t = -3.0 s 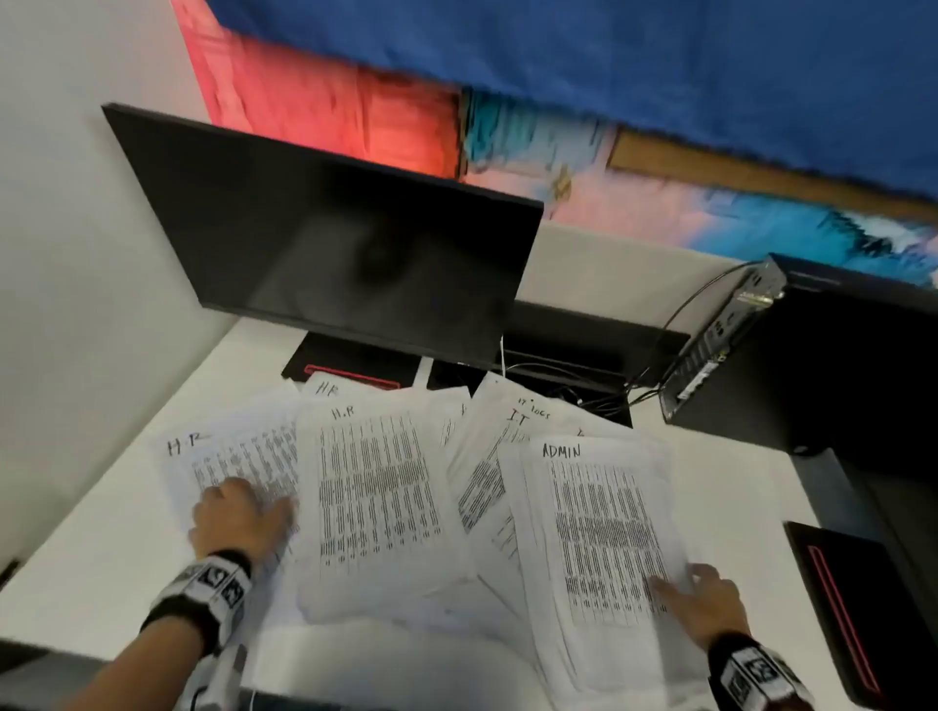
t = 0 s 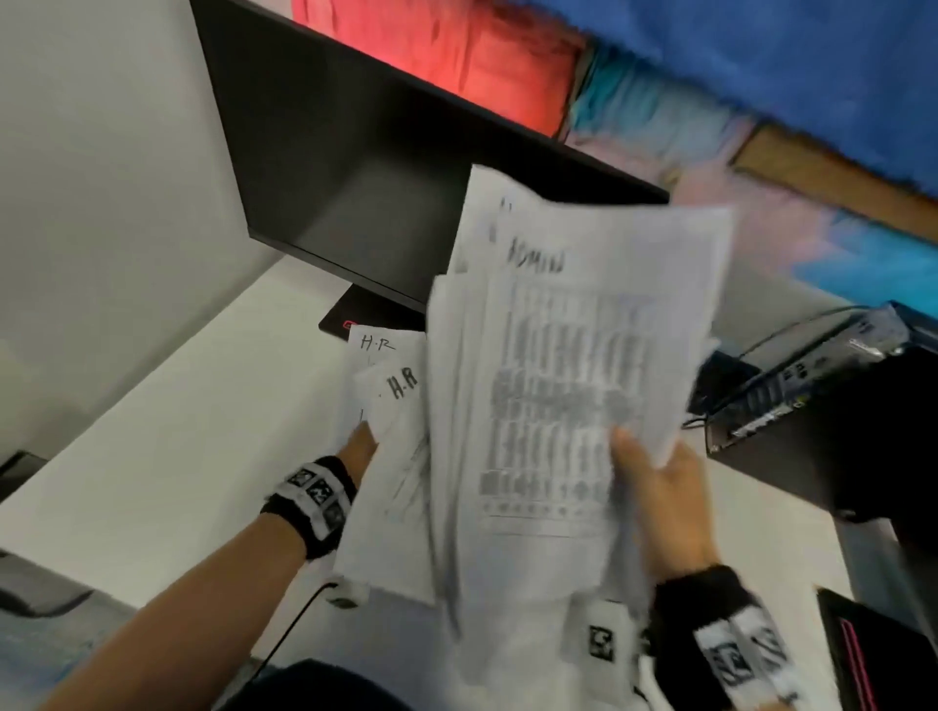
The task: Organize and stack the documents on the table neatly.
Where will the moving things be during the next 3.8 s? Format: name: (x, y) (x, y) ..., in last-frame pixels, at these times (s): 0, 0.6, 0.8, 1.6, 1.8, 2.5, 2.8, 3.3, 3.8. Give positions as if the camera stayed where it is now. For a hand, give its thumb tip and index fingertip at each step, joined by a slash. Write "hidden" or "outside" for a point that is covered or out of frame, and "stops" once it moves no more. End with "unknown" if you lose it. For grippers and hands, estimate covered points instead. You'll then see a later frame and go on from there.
stack of printed documents: hidden (474, 489) (483, 490) (510, 485) (494, 483) (439, 485) (458, 481) (496, 486) (526, 480)

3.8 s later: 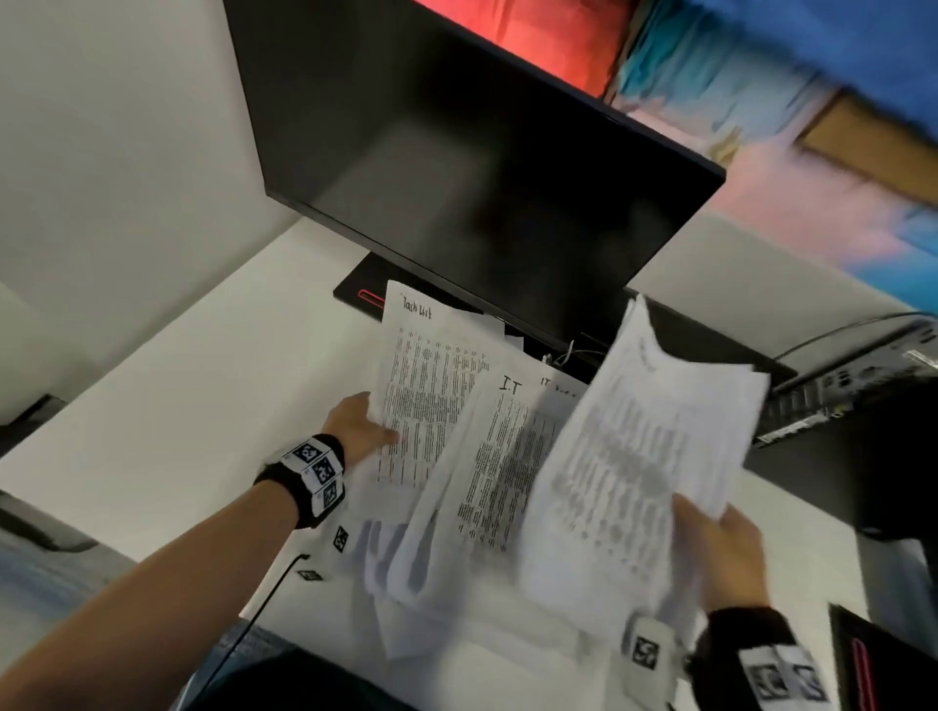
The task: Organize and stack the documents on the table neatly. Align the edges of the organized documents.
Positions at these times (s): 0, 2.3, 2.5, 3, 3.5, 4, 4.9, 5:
stack of printed documents: (535, 469) (613, 395) (620, 263) (556, 318) (547, 367) (516, 334) (547, 383) (525, 409)
left hand: (404, 436)/(374, 414) (503, 430)/(497, 359) (492, 351)/(486, 306) (473, 320)/(451, 282) (473, 363)/(466, 320) (461, 318)/(449, 280) (363, 328)/(395, 318) (411, 382)/(433, 354)
right hand: (673, 499)/(667, 503) (587, 452)/(582, 435) (654, 390)/(681, 341) (591, 391)/(612, 365) (582, 429)/(589, 401) (587, 441)/(605, 429) (678, 443)/(668, 408) (629, 448)/(620, 413)

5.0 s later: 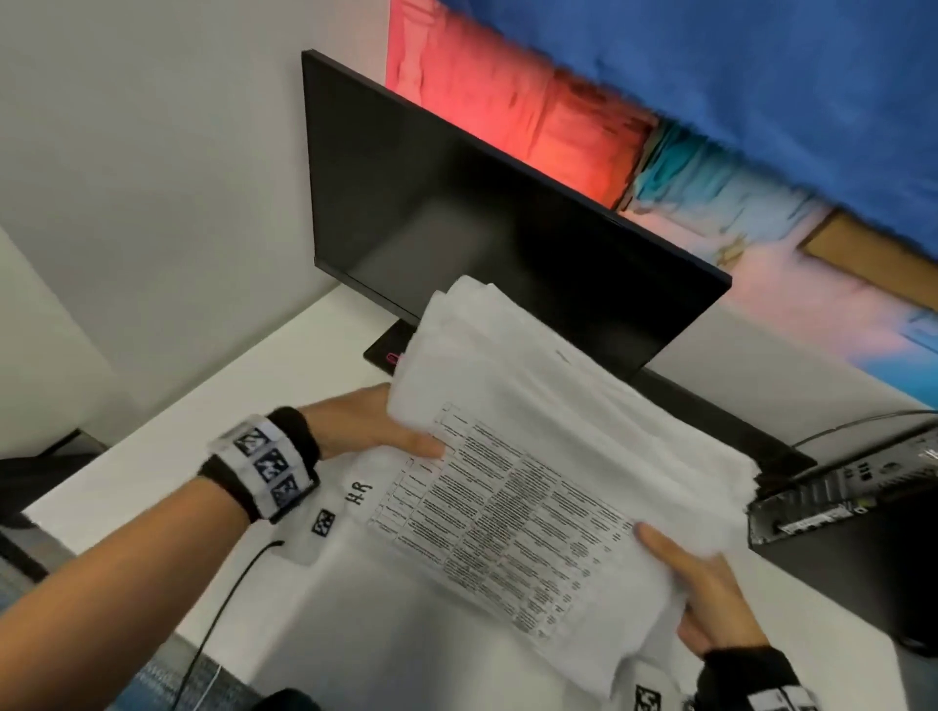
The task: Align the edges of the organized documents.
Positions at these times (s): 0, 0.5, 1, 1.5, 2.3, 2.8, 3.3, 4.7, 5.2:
stack of printed documents: (542, 484) (518, 465) (523, 469) (506, 455) (549, 423) (501, 443) (500, 455) (525, 438) (534, 429)
left hand: (435, 451)/(457, 424) (445, 437)/(431, 401) (441, 357)/(435, 368) (460, 407)/(437, 375) (455, 406)/(446, 381) (440, 420)/(424, 404) (405, 355)/(395, 385) (436, 354)/(434, 372) (457, 337)/(446, 345)
right hand: (644, 532)/(636, 494) (595, 529)/(611, 498) (615, 517)/(680, 469) (599, 498)/(606, 474) (628, 477)/(648, 448) (580, 488)/(597, 465) (596, 505)/(642, 440) (603, 478)/(655, 443) (616, 478)/(671, 442)

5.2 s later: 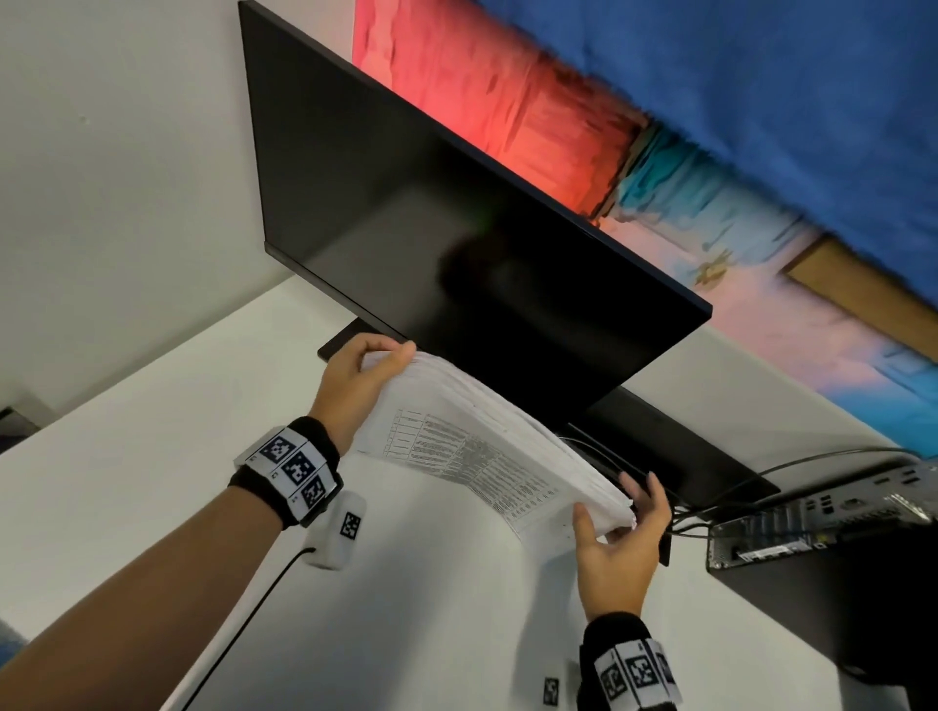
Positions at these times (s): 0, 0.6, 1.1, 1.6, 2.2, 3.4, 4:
stack of printed documents: (491, 452) (490, 447) (485, 442) (479, 431) (492, 443) (471, 445) (482, 501)
left hand: (411, 348)/(401, 354) (411, 350)/(393, 354) (398, 334)/(396, 362) (419, 362)/(390, 344) (426, 414)/(409, 378) (421, 405)/(423, 384) (393, 485)/(387, 500)
right hand: (576, 507)/(635, 471) (560, 486)/(603, 467) (627, 462)/(608, 461) (615, 463)/(617, 450) (561, 502)/(580, 478) (543, 516)/(576, 435) (546, 557)/(539, 534)

